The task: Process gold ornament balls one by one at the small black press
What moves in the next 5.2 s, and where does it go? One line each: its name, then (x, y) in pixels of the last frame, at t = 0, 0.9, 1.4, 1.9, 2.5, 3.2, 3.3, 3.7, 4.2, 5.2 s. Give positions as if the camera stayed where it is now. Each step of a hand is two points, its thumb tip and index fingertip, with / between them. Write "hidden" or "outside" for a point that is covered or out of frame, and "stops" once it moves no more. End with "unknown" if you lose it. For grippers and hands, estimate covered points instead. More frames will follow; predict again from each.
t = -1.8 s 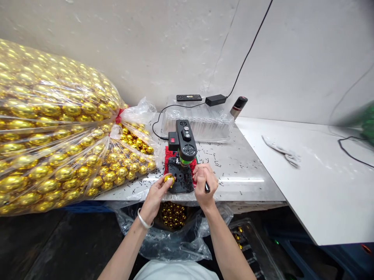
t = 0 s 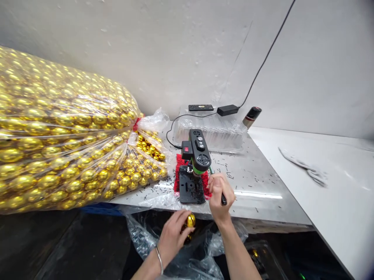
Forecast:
black press lever handle: (223, 199) (220, 201) (220, 201) (223, 199) (217, 205) (224, 200) (226, 195) (221, 200) stops
gold ornament ball: hidden hidden (165, 169) (178, 176) (192, 183) (191, 183) (189, 187) hidden hidden hidden
gold ornament ball: hidden hidden (159, 182) hidden hidden hidden hidden (176, 242) (179, 190) (192, 183)
left hand: (192, 227)/(192, 212) (168, 154)/(165, 152) (166, 169)/(166, 167) unknown
right hand: (217, 180)/(211, 193) (214, 184)/(208, 194) (214, 184)/(208, 194) (216, 182)/(211, 193) (212, 190)/(206, 198) (217, 183)/(211, 195) (218, 179)/(213, 192) (215, 183)/(209, 195) stops

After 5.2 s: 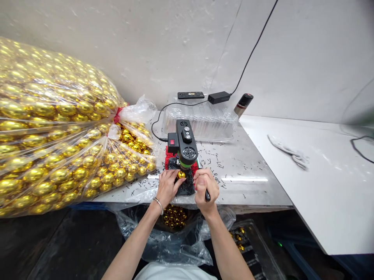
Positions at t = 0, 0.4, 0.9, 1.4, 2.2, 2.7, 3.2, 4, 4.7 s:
black press lever handle: (207, 195) (202, 198) (196, 197) (211, 190) (207, 194) (207, 194) (206, 194) (206, 194) (202, 198)
gold ornament ball: (181, 176) (181, 176) (181, 176) (179, 200) hidden hidden hidden hidden hidden
gold ornament ball: hidden hidden hidden hidden hidden hidden (148, 146) (178, 176) (182, 176)
left hand: (183, 179)/(181, 172) (183, 178)/(181, 172) (183, 178)/(181, 171) (183, 205)/(179, 193) (155, 158)/(153, 156) (152, 160)/(151, 158) (151, 149)/(150, 144) (180, 179)/(179, 170) (185, 178)/(182, 173)
right hand: (200, 179)/(195, 189) (198, 185)/(192, 191) (196, 187)/(190, 192) (203, 172)/(197, 185) (201, 177)/(195, 186) (201, 177)/(194, 187) (200, 178)/(193, 188) (200, 178)/(194, 188) (198, 185)/(192, 191)

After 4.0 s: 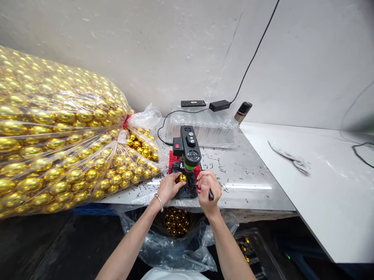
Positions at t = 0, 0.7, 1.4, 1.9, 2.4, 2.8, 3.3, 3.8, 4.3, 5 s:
black press lever handle: (210, 194) (206, 199) (215, 188) (212, 194) (212, 193) (212, 194) (206, 198) (202, 199) (213, 191) (212, 192)
gold ornament ball: (182, 179) (186, 179) (183, 190) hidden hidden hidden hidden hidden hidden hidden
gold ornament ball: hidden hidden hidden (175, 230) (178, 176) (182, 177) (185, 180) (186, 178) (179, 212) hidden
left hand: (184, 182)/(183, 174) (189, 181)/(186, 176) (189, 195)/(185, 191) (179, 229)/(181, 219) (182, 176)/(179, 171) (185, 180)/(183, 173) (188, 182)/(186, 175) (187, 181)/(185, 174) (182, 215)/(180, 201) (161, 159)/(159, 154)
right hand: (204, 179)/(199, 189) (202, 187)/(196, 192) (207, 173)/(203, 185) (206, 177)/(200, 188) (205, 177)/(200, 188) (205, 178)/(199, 189) (202, 186)/(196, 192) (199, 188)/(194, 193) (207, 173)/(201, 185) (206, 176)/(200, 186)

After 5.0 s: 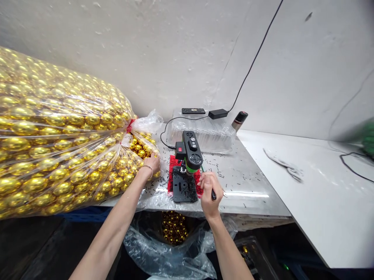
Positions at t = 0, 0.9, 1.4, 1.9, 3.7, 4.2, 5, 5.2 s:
gold ornament ball: hidden (172, 183) (177, 182) (182, 183) hidden hidden hidden hidden
gold ornament ball: hidden (166, 194) (170, 191) hidden (167, 246) (174, 188) (183, 182) (185, 184)
left hand: (162, 163)/(159, 158) (171, 179)/(171, 180) (179, 178)/(173, 178) (186, 185)/(183, 177) (174, 222)/(176, 233) (175, 185)/(176, 184) (185, 184)/(183, 178) (187, 187)/(186, 179)

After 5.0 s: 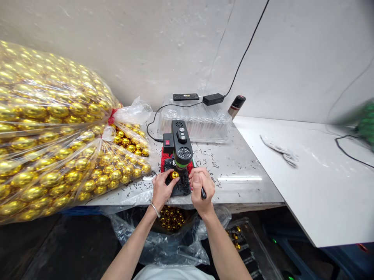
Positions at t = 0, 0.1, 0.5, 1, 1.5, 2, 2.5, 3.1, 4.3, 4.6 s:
black press lever handle: (203, 193) (203, 193) (201, 196) (194, 197) (206, 191) (205, 191) (204, 191) (205, 192) (203, 194) (197, 197)
gold ornament ball: (175, 176) (177, 177) (178, 177) (179, 177) (174, 217) hidden hidden hidden hidden hidden
gold ornament ball: hidden hidden hidden hidden hidden hidden (138, 142) (170, 176) (178, 177) (178, 176)
left hand: (177, 178)/(175, 171) (180, 180)/(178, 172) (181, 180)/(179, 172) (182, 179)/(179, 172) (175, 223)/(175, 208) (146, 156)/(147, 152) (145, 142)/(143, 143) (173, 176)/(171, 173) (180, 181)/(179, 172) (181, 181)/(179, 173)
right hand: (196, 178)/(191, 189) (196, 178)/(191, 189) (195, 182)/(189, 189) (192, 186)/(186, 191) (198, 174)/(192, 186) (198, 173)/(192, 186) (196, 175)/(191, 186) (198, 174)/(192, 186) (196, 179)/(191, 190) (194, 185)/(187, 191)

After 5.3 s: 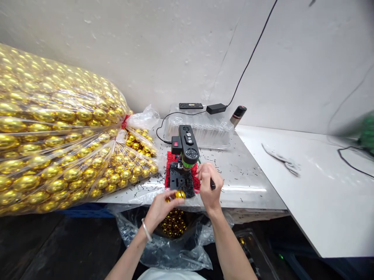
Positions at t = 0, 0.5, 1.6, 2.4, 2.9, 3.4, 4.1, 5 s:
black press lever handle: (212, 184) (209, 189) (206, 195) (209, 191) (210, 185) (211, 187) stops
gold ornament ball: hidden (172, 204) (183, 179) (183, 178) (172, 225) hidden hidden hidden
left hand: (185, 199)/(182, 195) (174, 206)/(175, 195) (186, 182)/(183, 174) (186, 180)/(183, 173) (175, 230)/(176, 215) (148, 152)/(148, 153) (151, 158)/(153, 154) (172, 166)/(171, 166)
right hand: (205, 168)/(200, 180) (203, 174)/(197, 184) (201, 182)/(195, 190) (203, 176)/(198, 186) (204, 171)/(199, 184) (203, 173)/(199, 184) stops

